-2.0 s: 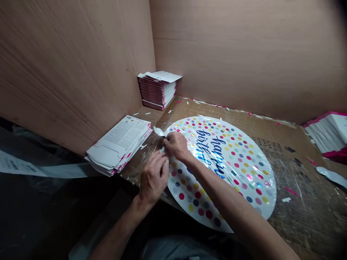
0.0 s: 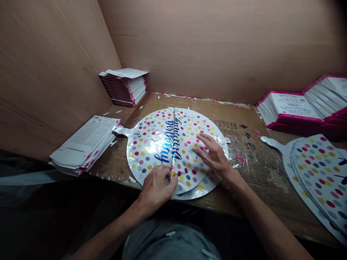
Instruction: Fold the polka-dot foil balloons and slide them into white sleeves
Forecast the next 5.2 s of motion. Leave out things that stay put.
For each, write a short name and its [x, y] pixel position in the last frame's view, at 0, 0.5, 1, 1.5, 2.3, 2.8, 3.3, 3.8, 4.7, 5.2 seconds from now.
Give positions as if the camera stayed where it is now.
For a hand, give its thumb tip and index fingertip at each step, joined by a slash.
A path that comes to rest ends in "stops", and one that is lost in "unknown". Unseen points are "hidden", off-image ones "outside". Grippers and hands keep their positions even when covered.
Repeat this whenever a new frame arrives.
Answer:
polka-dot foil balloon: [192, 152] [186, 149] [189, 124] [191, 127] [198, 135] [179, 154] [166, 140] [175, 138] [164, 145] [170, 156]
left hand: [177, 176]/[172, 183] [179, 143]/[178, 138] [168, 131]/[165, 127] [175, 131]/[173, 119] [178, 149]/[181, 134] [161, 156]/[167, 155] [150, 146]/[148, 137] [156, 143]/[158, 137] [156, 142]/[154, 142] [95, 149]/[94, 153]
right hand: [193, 153]/[194, 139] [211, 171]/[199, 160] [208, 121]/[210, 123] [214, 134]/[218, 130] unknown

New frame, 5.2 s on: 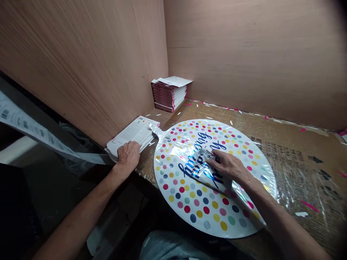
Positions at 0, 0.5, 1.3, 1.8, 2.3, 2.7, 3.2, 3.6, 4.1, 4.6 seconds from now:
polka-dot foil balloon: [205, 170] [227, 187] [203, 178] [205, 172] [213, 171] [215, 163] [213, 181] hidden hidden hidden
white printed sleeve: [132, 136] [181, 147] [197, 140] [198, 134] [212, 132] [207, 136] [218, 143] [219, 159] [227, 184] [233, 198]
left hand: [139, 145]/[137, 148] [182, 147]/[176, 148] [186, 150]/[186, 153] [191, 148]/[190, 152] [201, 152]/[200, 147] [201, 152]/[196, 155] [196, 144]/[217, 143] [205, 153]/[226, 158] [227, 177]/[227, 165] [240, 195]/[241, 179]
right hand: [208, 159]/[211, 158] [224, 168]/[234, 175] [202, 162]/[206, 165] [209, 157]/[217, 154] [224, 155]/[229, 165] [217, 180]/[234, 157] [218, 195]/[208, 176] unknown

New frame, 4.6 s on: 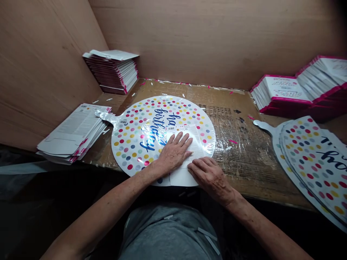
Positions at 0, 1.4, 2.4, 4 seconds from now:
white printed sleeve: [183, 155] [185, 152] [157, 119] [112, 57]
left hand: [191, 152]/[191, 140] [184, 183]/[182, 182] [149, 133]/[151, 136] [114, 50]/[107, 47]
right hand: [190, 168]/[190, 169] [197, 180]/[194, 178] [157, 142]/[158, 145] unknown

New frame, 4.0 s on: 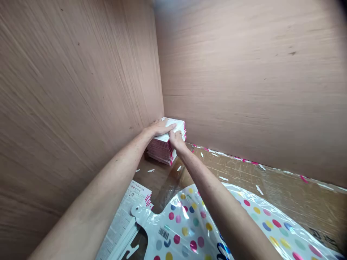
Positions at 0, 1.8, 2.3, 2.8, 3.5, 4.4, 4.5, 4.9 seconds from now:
polka-dot foil balloon: [233, 235] outside outside outside outside outside outside outside
left hand: [176, 124]/[168, 118] outside [176, 248]/[172, 228] unknown

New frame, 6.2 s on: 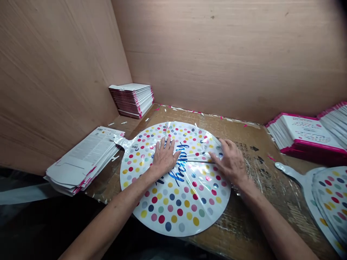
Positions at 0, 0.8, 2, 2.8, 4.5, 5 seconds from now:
polka-dot foil balloon: [192, 144] [199, 162] [160, 166] [157, 155] [160, 174] [179, 191]
left hand: [180, 150]/[177, 140] [192, 179]/[199, 169] [147, 176]/[139, 159] [148, 163]/[145, 150] [152, 160]/[151, 158] [94, 171]/[93, 173]
right hand: [213, 151]/[217, 143] [196, 186]/[195, 181] [171, 165]/[171, 165] [165, 151]/[170, 152] [157, 161]/[158, 159] [175, 172]/[180, 177]

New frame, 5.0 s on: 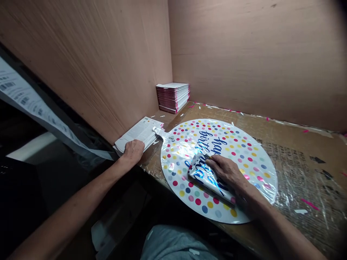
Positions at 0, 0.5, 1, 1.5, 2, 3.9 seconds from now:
polka-dot foil balloon: [210, 179] [225, 183] [200, 185] [200, 174] [207, 165] [204, 164]
white printed sleeve: [138, 135] [179, 138] [186, 144] [187, 136] [205, 127] [212, 150]
left hand: [143, 146]/[142, 148] [191, 147]/[184, 147] [184, 159]/[184, 157] [185, 152]/[184, 154] [203, 156]/[193, 144] [196, 146]/[217, 154]
right hand: [208, 161]/[212, 167] [223, 163]/[230, 172] [201, 165]/[206, 172] [201, 157]/[206, 155] [219, 148]/[221, 156] [205, 174]/[200, 168]

